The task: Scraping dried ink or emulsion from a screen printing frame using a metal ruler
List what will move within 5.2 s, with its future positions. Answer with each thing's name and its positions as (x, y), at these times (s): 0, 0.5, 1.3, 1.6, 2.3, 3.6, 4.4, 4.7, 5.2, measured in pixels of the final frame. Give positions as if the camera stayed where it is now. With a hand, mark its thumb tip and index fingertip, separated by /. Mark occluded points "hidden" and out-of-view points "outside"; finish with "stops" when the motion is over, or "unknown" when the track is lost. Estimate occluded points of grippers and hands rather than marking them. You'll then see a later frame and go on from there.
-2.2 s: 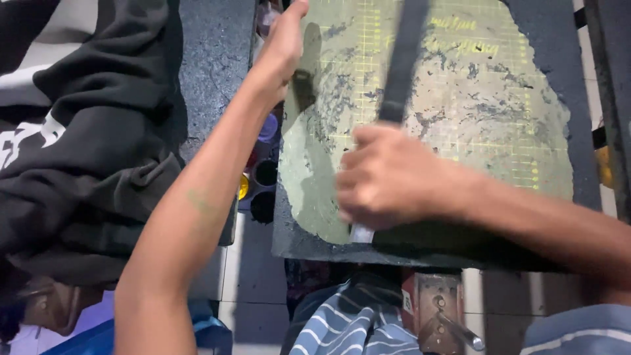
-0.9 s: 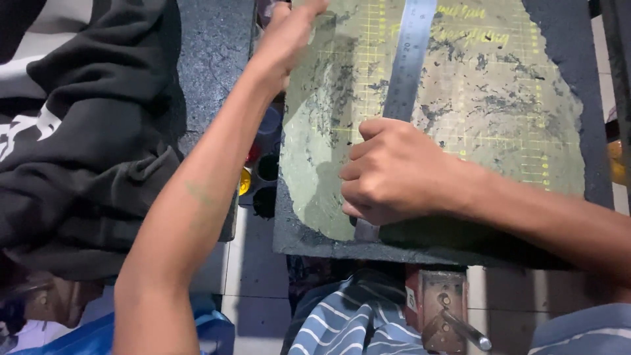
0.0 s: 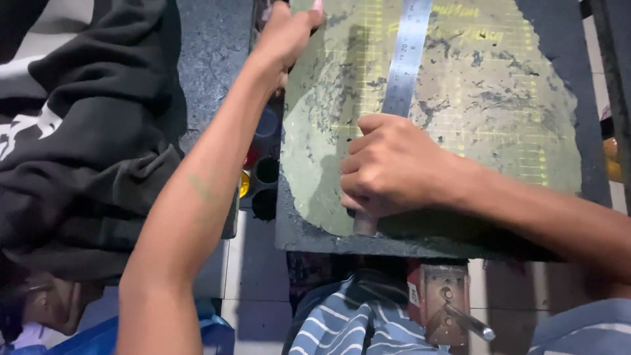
steel ruler: (397, 99) (424, 82) (402, 101) (393, 136) (424, 108) (419, 103) (412, 104) stops
left hand: (317, 11)/outside (317, 13)/outside (317, 9)/(282, 0) (319, 4)/(282, 3) (315, 14)/outside (326, 7)/outside (319, 13)/(304, 22) (324, 9)/outside (318, 12)/outside
right hand: (344, 181)/(375, 191) (353, 166)/(391, 177) (345, 187)/(380, 189) (335, 215)/(364, 211) (348, 179)/(389, 194) (347, 171)/(380, 185) (351, 180)/(389, 185) (345, 176)/(380, 187) (352, 189)/(395, 191)

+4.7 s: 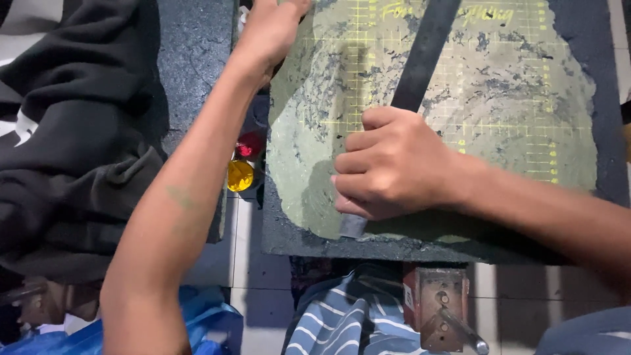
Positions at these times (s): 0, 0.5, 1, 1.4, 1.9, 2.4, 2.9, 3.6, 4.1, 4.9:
steel ruler: (408, 97) (405, 96) (409, 101) (418, 92) (410, 96) (415, 114) (409, 109) (409, 108) (403, 108) (396, 107)
right hand: (332, 176)/(370, 188) (341, 189)/(386, 191) (341, 194)/(385, 198) (346, 184)/(387, 196) (336, 186)/(386, 191) (341, 185)/(384, 216) (354, 175)/(385, 215) (355, 173)/(386, 209) (334, 187)/(382, 209) (341, 187)/(377, 201)

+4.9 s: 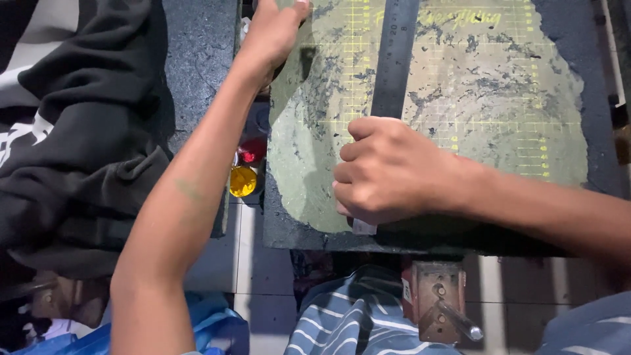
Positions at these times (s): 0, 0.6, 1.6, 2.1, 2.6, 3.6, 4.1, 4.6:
steel ruler: (388, 103) (454, 44) (414, 92) (428, 90) (446, 94) (447, 95) (441, 103) (444, 105)
left hand: (304, 2)/outside (310, 1)/outside outside (305, 3)/outside (303, 0)/outside outside stops
right hand: (337, 181)/(373, 193) (357, 134)/(392, 151) (349, 177)/(386, 187) (349, 181)/(380, 187) (362, 173)/(401, 187) (354, 169)/(389, 181) (352, 175)/(390, 182) (352, 177)/(388, 182)

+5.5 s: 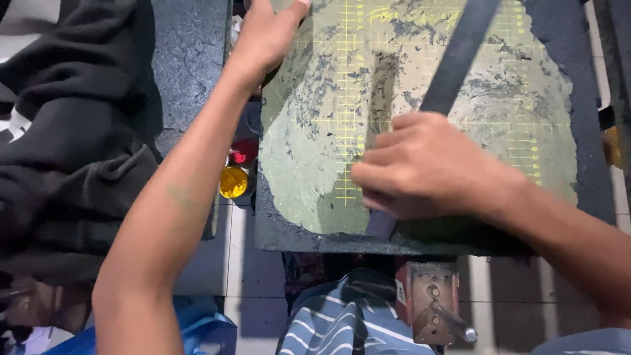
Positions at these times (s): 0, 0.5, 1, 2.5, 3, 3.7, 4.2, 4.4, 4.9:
steel ruler: (439, 99) (516, 25) hidden (435, 73) (403, 36) hidden hidden hidden hidden
left hand: outside (308, 1)/outside (316, 10)/(278, 3) outside outside outside outside stops
right hand: (356, 181)/(381, 190) outside/(553, 19) outside outside outside outside outside outside outside

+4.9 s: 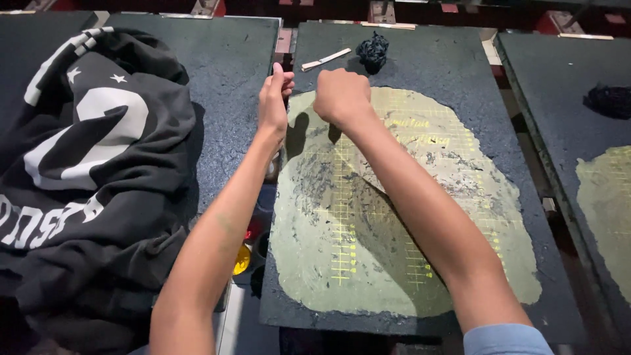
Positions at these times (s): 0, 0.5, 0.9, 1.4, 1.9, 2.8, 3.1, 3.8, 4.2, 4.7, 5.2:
steel ruler: hidden hidden hidden hidden hidden (342, 138) (368, 174) (343, 161) (337, 163) stops
left hand: (275, 66)/(295, 76) (277, 65)/(292, 77) (276, 65)/(293, 79) (272, 65)/(292, 79) (262, 64)/(275, 72) (255, 70)/(297, 82) (267, 69)/(286, 82) (247, 78)/(277, 78) (246, 79)/(297, 84) (245, 79)/(279, 103) (246, 80)/(280, 107)
right hand: (332, 99)/(331, 102) (323, 85)/(324, 87) (319, 99)/(326, 104) (321, 93)/(334, 100) (304, 100)/(311, 108) (299, 87)/(307, 89) (304, 124)/(310, 130) (288, 98)/(299, 99) (280, 94)/(297, 96) (272, 93)/(294, 86) (269, 92)/(295, 97)

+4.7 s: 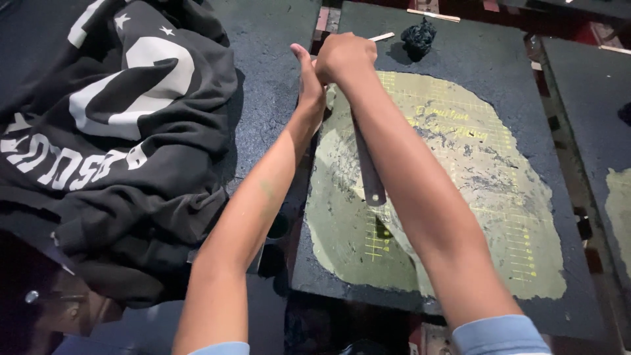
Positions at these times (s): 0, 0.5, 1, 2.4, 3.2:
steel ruler: (362, 143) (368, 144) (370, 146) (368, 154) (383, 149)
left hand: (291, 47)/(321, 76) (295, 46)/(322, 80) (291, 51)/(304, 50) (295, 49)/(311, 53) (295, 49)/(327, 69)
right hand: (314, 65)/(335, 61) (312, 63)/(336, 72) (328, 69)/(339, 72) (324, 66)/(337, 77) (346, 67)/(353, 75)

